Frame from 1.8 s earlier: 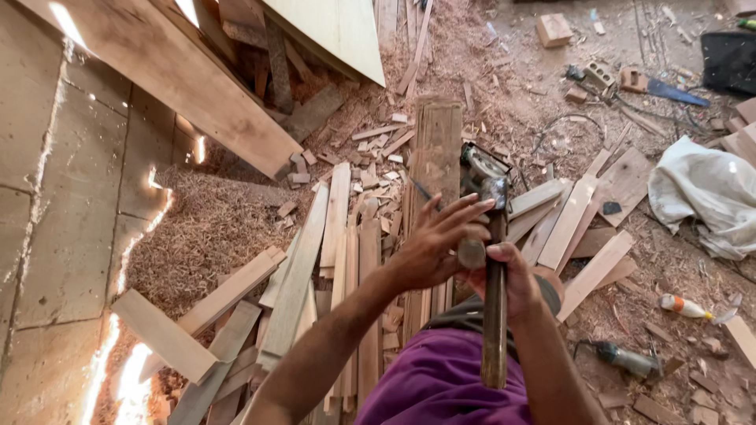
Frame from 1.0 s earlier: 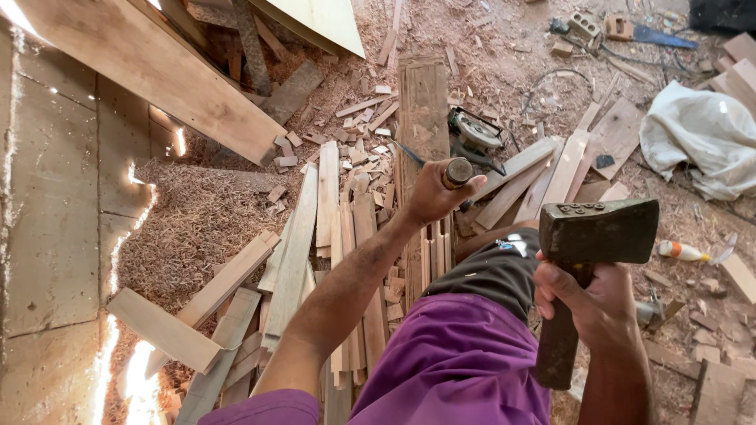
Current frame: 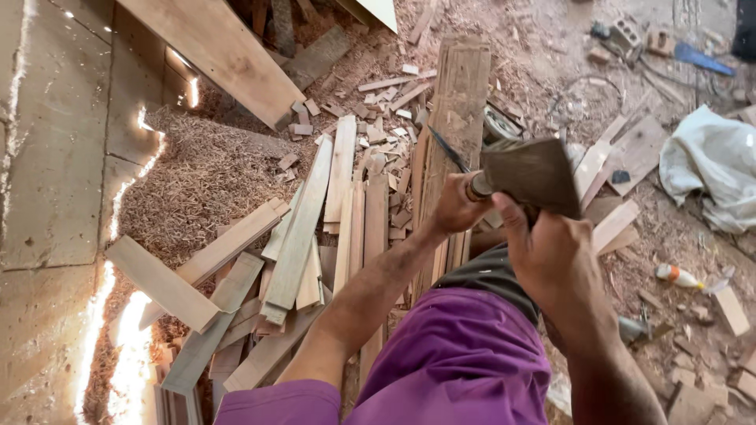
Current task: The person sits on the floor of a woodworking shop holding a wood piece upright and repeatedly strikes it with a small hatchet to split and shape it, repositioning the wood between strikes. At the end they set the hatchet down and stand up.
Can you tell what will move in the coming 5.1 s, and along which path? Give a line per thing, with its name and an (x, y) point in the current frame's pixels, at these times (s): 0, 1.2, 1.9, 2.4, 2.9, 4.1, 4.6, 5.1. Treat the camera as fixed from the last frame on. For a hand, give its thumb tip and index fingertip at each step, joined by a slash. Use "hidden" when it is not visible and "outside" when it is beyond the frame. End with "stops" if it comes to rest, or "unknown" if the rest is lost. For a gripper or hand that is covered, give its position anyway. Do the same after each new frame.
hatchet with wooden handle: (541, 207) (578, 228) (503, 220) (570, 235) (522, 214) (517, 210) (570, 257) (564, 272)
chisel with metal-ringed handle: (476, 189) (467, 178) (471, 178) (474, 179) (472, 193) (472, 196) (483, 143) (468, 172)
left hand: (502, 196)/(502, 189) (492, 177)/(475, 191) (504, 207)/(500, 205) (496, 182)/(486, 190) (506, 197)/(501, 200) (498, 197)/(492, 202) (501, 163)/(498, 140) (498, 176)/(479, 182)
right hand: (501, 196)/(508, 200) (540, 232)/(542, 236) (490, 230)/(501, 256) (534, 235)/(541, 258) (499, 222)/(511, 251) (490, 209)/(498, 217) (537, 241)/(538, 265) (528, 255)/(526, 280)

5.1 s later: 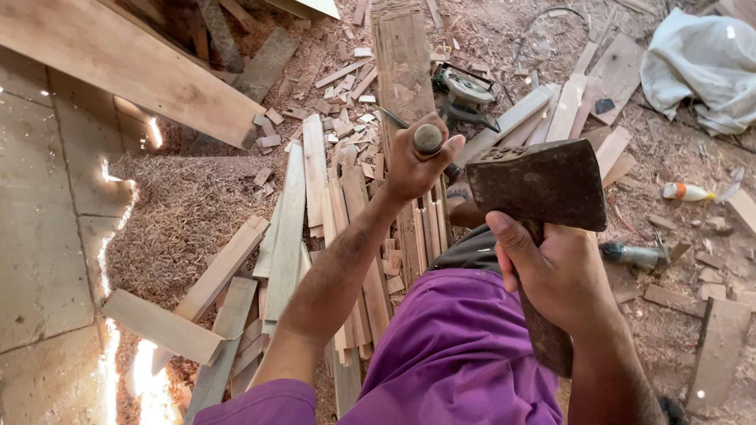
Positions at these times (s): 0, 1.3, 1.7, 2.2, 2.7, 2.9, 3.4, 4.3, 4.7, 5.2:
hatchet with wooden handle: (534, 222) (494, 142) (438, 181) (429, 193) (433, 170) (455, 165) (491, 146) (546, 161) (446, 161) (558, 164)
chisel with metal-ringed handle: (426, 143) (425, 155) hidden hidden hidden (391, 114) (397, 108) (438, 147) (440, 144) (442, 141)
left hand: (457, 139)/(440, 150) (449, 155)/(445, 160) (448, 171)/(443, 155) (446, 190)/(444, 192) (438, 174)/(438, 171) (422, 112)/(426, 124) (427, 100)/(426, 109) (463, 136)/(452, 152) (470, 160)/(466, 157) (469, 137)/(457, 150)
right hand: (493, 214)/(501, 239) (472, 161)/(481, 172) (421, 192)/(439, 205) (423, 197)/(445, 214) (428, 183)/(443, 201) (442, 181)/(454, 202) (472, 166)/(479, 187) (508, 169)/(519, 192) (425, 170)/(450, 187) (511, 166)/(522, 194)

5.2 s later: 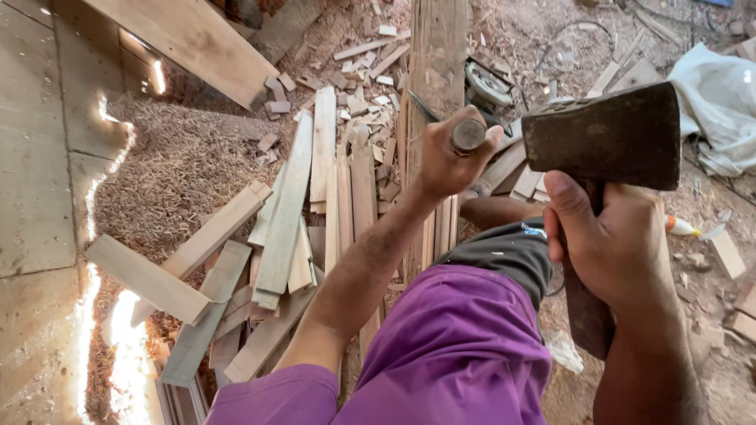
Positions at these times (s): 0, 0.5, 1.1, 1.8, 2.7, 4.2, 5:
hatchet with wooden handle: (593, 177) (507, 146) (528, 155) (491, 155) (568, 167) (502, 179) (475, 169)
chisel with metal-ringed handle: (467, 136) (467, 146) (463, 106) hidden (475, 138) hidden hidden
left hand: (495, 136)/(480, 147) (498, 146)/(499, 141) (498, 112)/(488, 122) (496, 151)/(497, 139) (497, 141)/(490, 144) (484, 182)/(490, 176) (454, 118)/(455, 123)
right hand: (546, 172)/(548, 201) (478, 148)/(491, 157) (504, 162)/(512, 192) (472, 166)/(492, 201) (517, 144)/(521, 150) (480, 188)/(479, 185) (460, 180)/(470, 197)

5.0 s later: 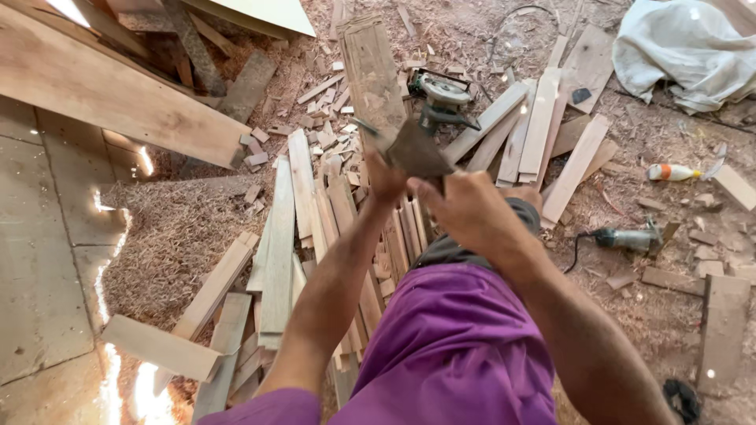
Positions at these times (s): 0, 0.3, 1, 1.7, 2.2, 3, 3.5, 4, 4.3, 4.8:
hatchet with wooden handle: (425, 169) (455, 154) (418, 163) (411, 165) (448, 146) (406, 168) (513, 165) (479, 164) (484, 174) (471, 173)
chisel with metal-ringed handle: hidden (406, 164) hidden hidden (383, 106) (335, 98) (304, 92) (335, 165) (349, 255) (338, 245)
narrow chisel with dark wooden handle: (369, 129) (369, 129) (369, 129) (369, 129) (369, 129) (369, 129) (369, 129) (369, 129) (369, 129) (400, 138)
left hand: (403, 127)/(407, 132) (435, 166)/(435, 163) (426, 163)/(428, 158) (418, 165)/(418, 141) (401, 100)/(404, 107) (428, 147)/(417, 151) (316, 60)/(322, 85) (348, 128)/(324, 134) (356, 217)/(322, 220) (417, 167)/(441, 164)
right hand: (413, 182)/(431, 196) (424, 174)/(431, 183) (408, 172)/(419, 189) (400, 181)/(426, 197) (430, 163)/(440, 177) (396, 177)/(418, 177) (483, 157)/(492, 182) (453, 175)/(464, 175) (460, 185)/(470, 185) (447, 185)/(455, 186)

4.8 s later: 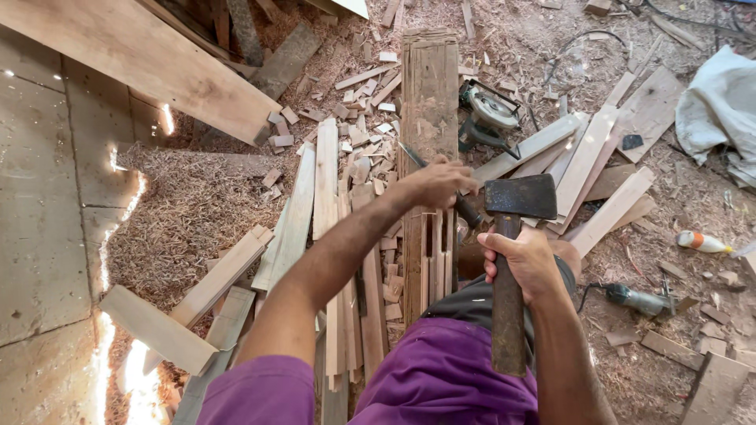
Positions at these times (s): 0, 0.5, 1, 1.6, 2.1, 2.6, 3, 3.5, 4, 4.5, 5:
hatchet with wooden handle: (509, 230) (537, 240) (552, 251) (567, 254) (587, 260) (567, 268) (555, 274) (478, 191) (473, 189) (491, 136) (472, 153)
narrow chisel with dark wooden handle: (449, 191) (438, 119) (440, 232) (442, 217) (457, 241) (448, 297) (441, 294) (444, 248) (446, 214) (448, 189) (445, 158)
left hand: (449, 196)/(474, 199) (466, 105)/(462, 107) (470, 143)/(460, 165) (470, 141)/(466, 162) (491, 154)/(480, 174) (484, 181)/(470, 200) (480, 170)/(466, 189) (484, 168)/(486, 170) (487, 172)/(482, 180) (485, 136)/(487, 152) (475, 149)/(480, 152)
right hand: (482, 237)/(488, 238) (507, 245)/(516, 243) (519, 253)/(527, 255) (526, 259)/(535, 260) (535, 263)/(545, 257) (516, 275)/(524, 266) (507, 277)/(514, 266) (471, 217)/(480, 207) (466, 217)/(470, 213) (470, 170)/(474, 181) (468, 173)/(476, 167)

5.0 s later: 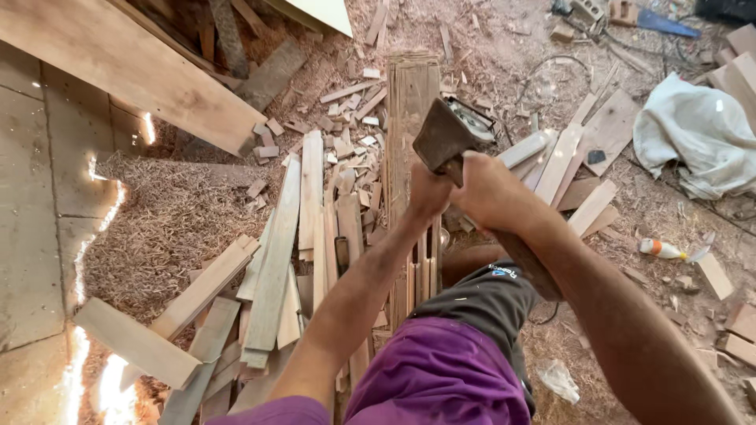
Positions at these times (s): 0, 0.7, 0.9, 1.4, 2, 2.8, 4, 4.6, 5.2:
hatchet with wooden handle: (455, 165) (470, 95) (447, 145) (459, 124) (496, 166) (530, 209) (491, 167) (452, 144) (464, 120)
narrow chisel with dark wooden handle: (438, 154) (434, 145) (437, 163) (430, 153) (427, 160) (406, 179) (437, 149) (435, 155) (435, 155)
left hand: (456, 161)/(461, 165) (450, 134)/(451, 145) (447, 145)/(446, 159) (449, 145)/(444, 162) (442, 148)/(440, 159) (431, 163)/(426, 184) (463, 149)/(463, 155) (454, 146)/(458, 152) (454, 150)/(453, 161)
right hand: (451, 183)/(458, 178) (450, 144)/(462, 151) (443, 165)/(453, 163) (454, 155)/(467, 160) (486, 196)/(492, 196) (512, 236)/(521, 249) (482, 205)/(492, 186) (457, 175)/(468, 175) (464, 148)/(473, 141)

